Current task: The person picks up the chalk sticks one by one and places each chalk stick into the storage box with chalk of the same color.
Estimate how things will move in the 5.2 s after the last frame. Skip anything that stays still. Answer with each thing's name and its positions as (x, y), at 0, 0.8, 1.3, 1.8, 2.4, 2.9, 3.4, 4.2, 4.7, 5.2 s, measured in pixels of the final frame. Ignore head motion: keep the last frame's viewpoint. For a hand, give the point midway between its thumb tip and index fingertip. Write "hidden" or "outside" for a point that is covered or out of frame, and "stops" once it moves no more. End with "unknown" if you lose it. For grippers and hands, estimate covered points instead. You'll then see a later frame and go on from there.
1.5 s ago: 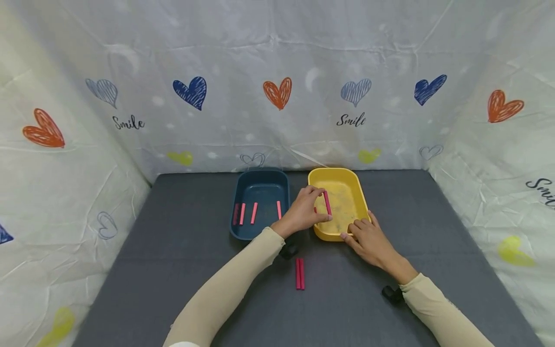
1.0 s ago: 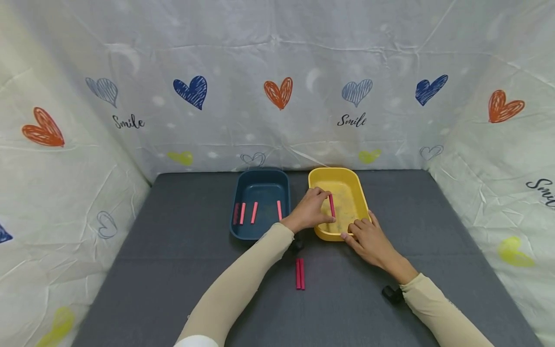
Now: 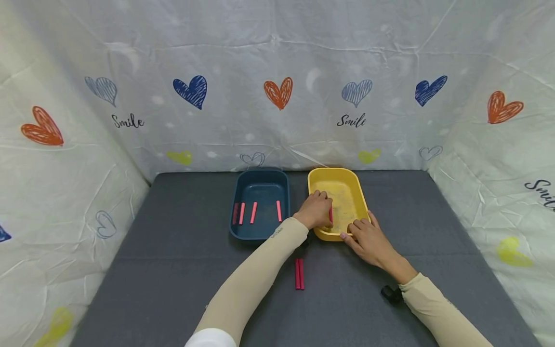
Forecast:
left hand: (314, 213) (314, 212) (311, 215) (301, 222) (287, 236) (284, 249) (283, 261) (283, 269) stops

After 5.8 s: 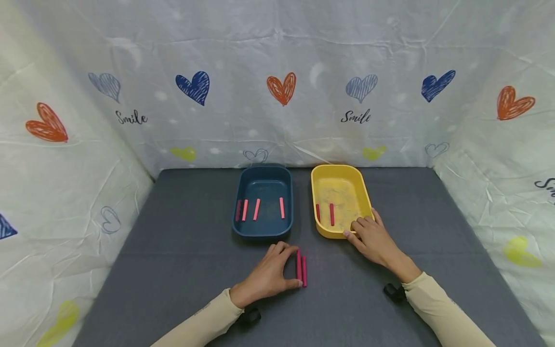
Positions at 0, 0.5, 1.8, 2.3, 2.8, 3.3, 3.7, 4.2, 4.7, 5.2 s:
dark pink chalk stick: (299, 265) (300, 251) (329, 204) (337, 197) (343, 196) (341, 198) (341, 204) (341, 209) (341, 212) (338, 213)
left hand: (284, 262) (285, 248) (313, 203) (320, 197) (325, 195) (324, 197) (325, 204) (324, 211) (324, 211) (324, 202)

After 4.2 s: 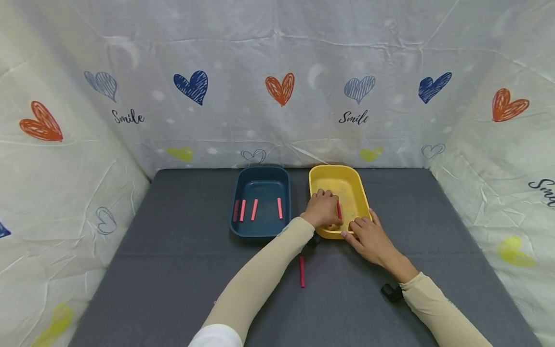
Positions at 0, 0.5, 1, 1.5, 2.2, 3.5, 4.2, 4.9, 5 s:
left hand: (322, 211) (322, 211) (322, 203) (318, 201) (310, 206) (291, 246) (287, 260) (287, 265) (287, 266)

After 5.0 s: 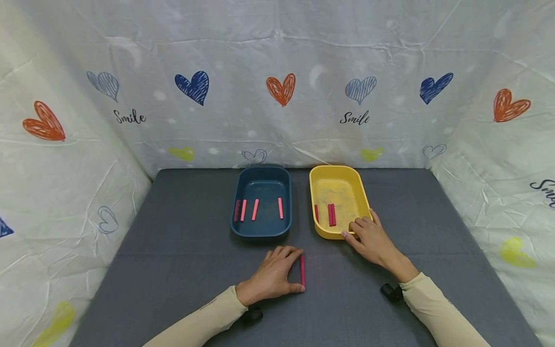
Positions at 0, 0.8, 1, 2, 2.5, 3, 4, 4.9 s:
dark pink chalk stick: (303, 271) (304, 271) (303, 270) (305, 258) (311, 245) (315, 226) (332, 205) (343, 198)
left hand: (287, 266) (288, 268) (287, 266) (289, 256) (295, 243) (299, 225) (316, 205) (326, 197)

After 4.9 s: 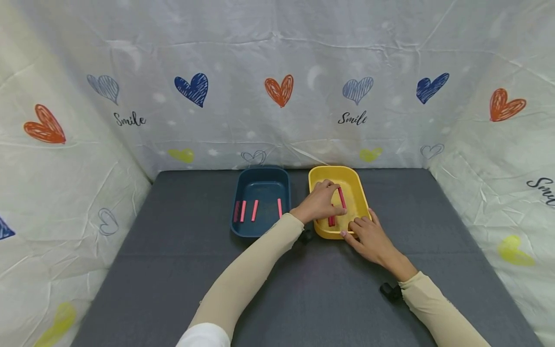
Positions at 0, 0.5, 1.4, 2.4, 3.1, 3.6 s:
dark pink chalk stick: (342, 198) (345, 199) (342, 209) (338, 213) stops
left hand: (325, 198) (328, 200) (324, 210) (320, 205) (311, 213) (303, 222)

